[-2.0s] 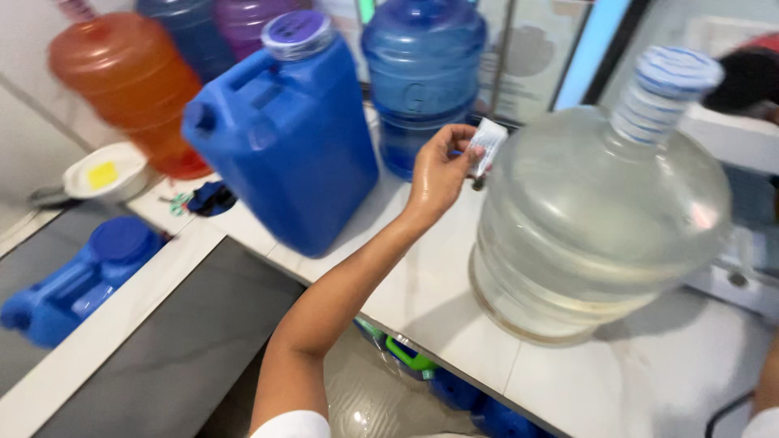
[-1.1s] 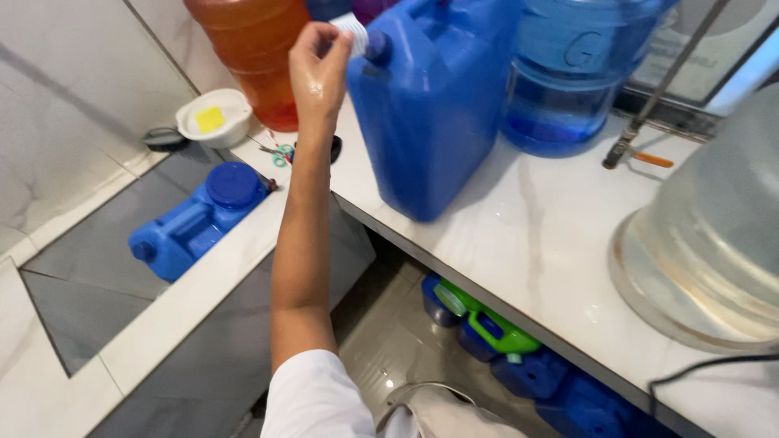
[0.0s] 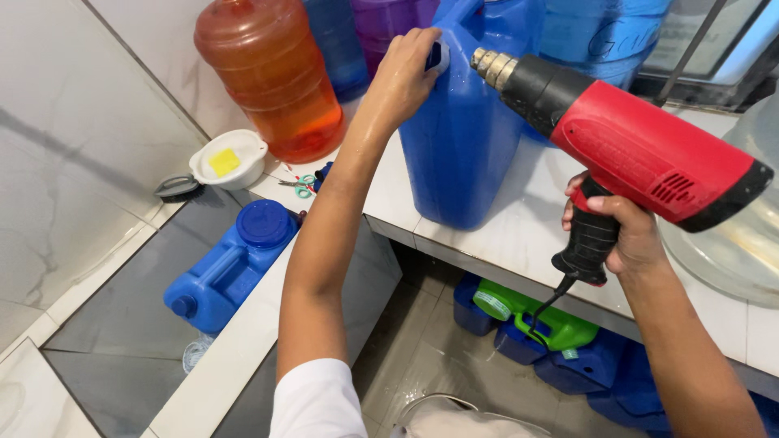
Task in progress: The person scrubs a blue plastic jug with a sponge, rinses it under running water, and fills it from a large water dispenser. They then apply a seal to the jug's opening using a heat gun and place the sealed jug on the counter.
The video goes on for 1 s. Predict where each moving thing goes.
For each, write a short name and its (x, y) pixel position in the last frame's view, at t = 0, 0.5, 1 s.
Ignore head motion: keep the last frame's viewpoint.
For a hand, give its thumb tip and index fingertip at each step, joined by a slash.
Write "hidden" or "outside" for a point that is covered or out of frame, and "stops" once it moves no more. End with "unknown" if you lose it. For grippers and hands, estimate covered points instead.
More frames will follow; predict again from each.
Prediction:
red and black heat gun: (615, 146) (589, 125) (583, 132)
left hand: (435, 73)/(437, 27) (439, 75)/(421, 5) (407, 94)/(379, 31)
right hand: (595, 204)/(577, 186) (575, 181)/(559, 171) (568, 188)/(554, 171)

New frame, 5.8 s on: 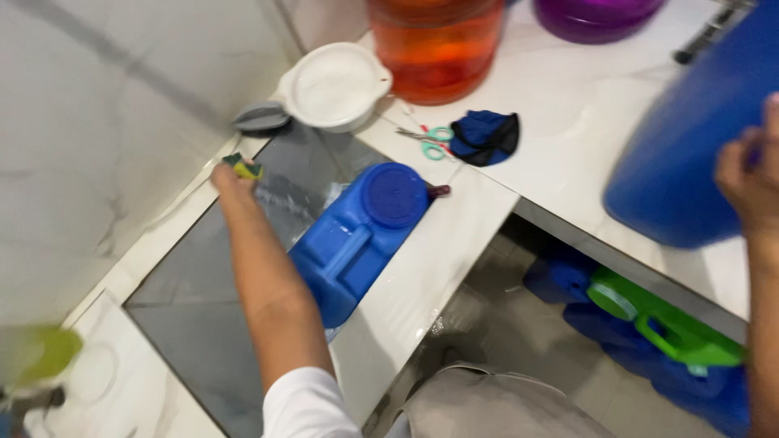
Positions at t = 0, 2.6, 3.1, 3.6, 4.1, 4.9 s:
yellow and green sponge: (242, 168) (236, 154) (241, 149) (220, 146) (225, 162) (234, 148)
left hand: (227, 142)/(232, 145) (206, 132)/(209, 132) (213, 127)/(211, 131) (178, 119)/(206, 129) (197, 136)/(207, 136) (204, 117)/(212, 119)

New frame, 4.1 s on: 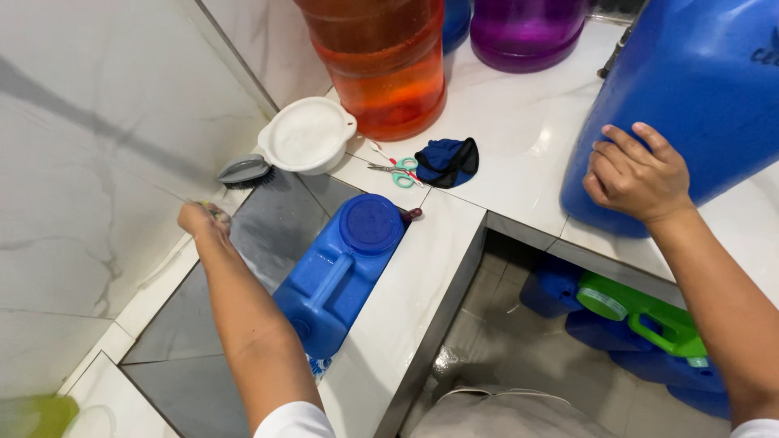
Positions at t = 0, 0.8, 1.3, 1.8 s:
yellow and green sponge: (214, 215) (222, 202) (222, 195) (289, 225)
left hand: (187, 195)/(196, 194) (193, 177)/(200, 178) (192, 181)/(214, 184) (303, 227)/(286, 219)
right hand: (593, 160)/(603, 164) (437, 228)/(428, 207) (376, 228)/(372, 216) (430, 234)/(422, 218)

